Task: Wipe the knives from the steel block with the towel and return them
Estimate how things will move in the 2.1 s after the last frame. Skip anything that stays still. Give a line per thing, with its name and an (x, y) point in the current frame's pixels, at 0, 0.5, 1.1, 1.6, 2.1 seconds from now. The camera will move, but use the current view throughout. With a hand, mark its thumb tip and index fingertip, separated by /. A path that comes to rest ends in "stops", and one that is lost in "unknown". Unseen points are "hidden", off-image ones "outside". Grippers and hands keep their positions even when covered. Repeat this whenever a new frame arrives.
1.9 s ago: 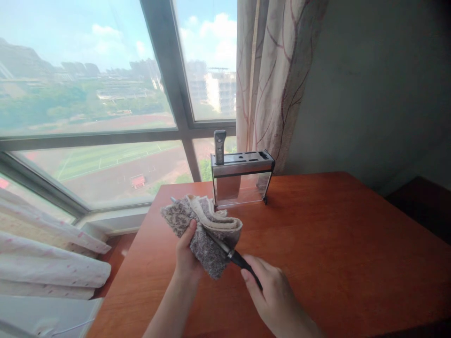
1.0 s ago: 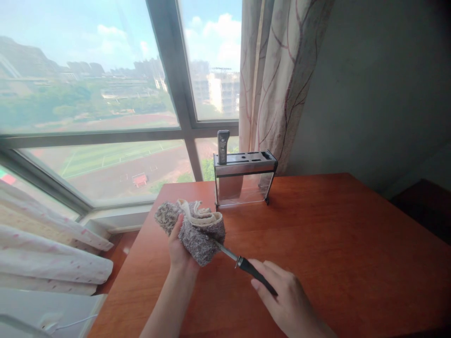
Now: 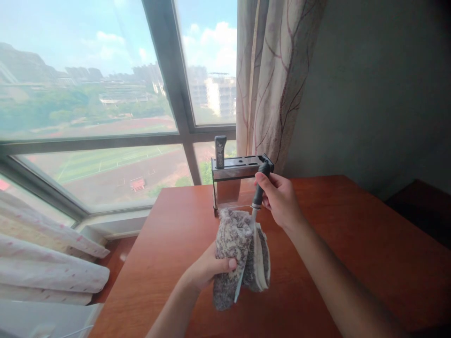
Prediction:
honing steel with black handle: (254, 216) (238, 210) (238, 211) (191, 203) (203, 207)
folded gray and cream towel: (240, 253) (237, 260) (239, 259) (211, 238) (217, 231)
left hand: (237, 266)/(244, 240) (241, 256)/(244, 231) (241, 255)/(242, 228) (206, 228)/(213, 221) (222, 228)/(217, 218)
right hand: (259, 174)/(258, 187) (231, 188)/(240, 202) (232, 183)/(234, 194) (243, 234)/(246, 250) (227, 265)/(228, 234)

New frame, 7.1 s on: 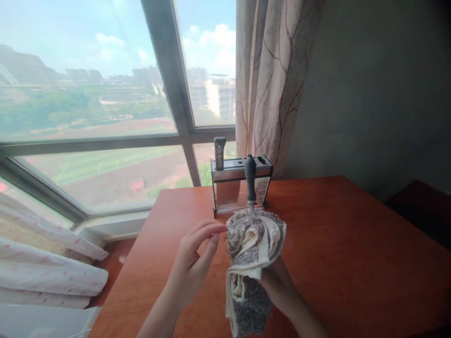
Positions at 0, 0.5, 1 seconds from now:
honing steel with black handle: (252, 208) (215, 205) (238, 218)
folded gray and cream towel: (252, 265) (242, 272) hidden
left hand: (220, 238)/(229, 232) (221, 205)/(228, 210) (238, 222)/(236, 236)
right hand: (245, 267)/(244, 249) (234, 285)/(225, 267) unknown

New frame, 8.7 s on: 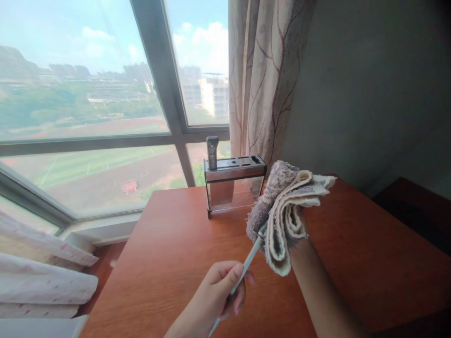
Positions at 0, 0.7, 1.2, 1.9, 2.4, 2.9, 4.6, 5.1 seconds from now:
honing steel with black handle: (254, 249) (242, 238) (258, 254) (246, 269) (236, 281) (244, 241) hidden (249, 249)
folded gray and cream towel: (284, 212) (285, 206) (277, 206) (265, 206) (268, 210) (272, 214) (257, 221) (258, 227)
left hand: (245, 262)/(255, 287) (227, 260)/(231, 255) (248, 265)/(255, 293) (230, 252)/(236, 246) (244, 259)/(246, 281) (240, 258)/(250, 278) (238, 257)/(240, 261) (246, 255)/(249, 269)
right hand: (292, 203)/(279, 204) (290, 196)/(292, 186) unknown

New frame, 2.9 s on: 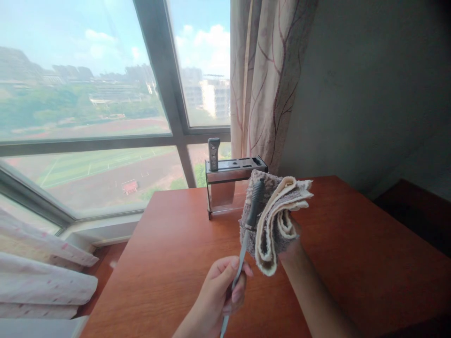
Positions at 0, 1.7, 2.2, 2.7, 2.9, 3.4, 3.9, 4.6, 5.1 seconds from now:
honing steel with black handle: (245, 242) hidden (250, 250) (251, 223) (264, 201) (285, 182) (279, 197) (288, 201) (285, 197)
folded gray and cream towel: (273, 216) (258, 223) (259, 228) (260, 234) (256, 241) (272, 222) (264, 237) (273, 231) (271, 227)
left hand: (241, 260)/(251, 279) (239, 258)/(241, 262) (247, 256)/(250, 271) (248, 250)/(249, 262) (249, 257)/(249, 255) (246, 284)/(251, 296) (244, 281)/(249, 287) (248, 279)/(248, 296) (242, 281)/(246, 286)
right hand: (282, 210)/(271, 214) (260, 222)/(259, 208) unknown

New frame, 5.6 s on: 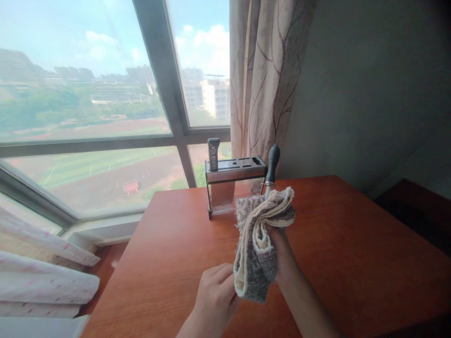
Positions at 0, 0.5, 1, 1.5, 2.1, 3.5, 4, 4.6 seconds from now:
honing steel with black handle: (268, 191) (244, 216) (236, 207) (225, 117) (231, 103) (233, 122) (237, 156) (238, 161)
folded gray and cream towel: (259, 240) (253, 267) (243, 265) (245, 269) (248, 268) stops
left hand: (242, 280)/(241, 295) (213, 221)/(218, 215) (238, 171)/(234, 172) (235, 65)/(229, 51) (233, 54)/(228, 43) (237, 84)/(233, 79) (245, 132)/(238, 129) (244, 144)/(235, 141)
right hand: (261, 227)/(256, 215) (247, 266)/(244, 241) (239, 269)/(235, 242) (243, 267)/(241, 242) (247, 265)/(243, 244) (249, 265)/(245, 243) stops

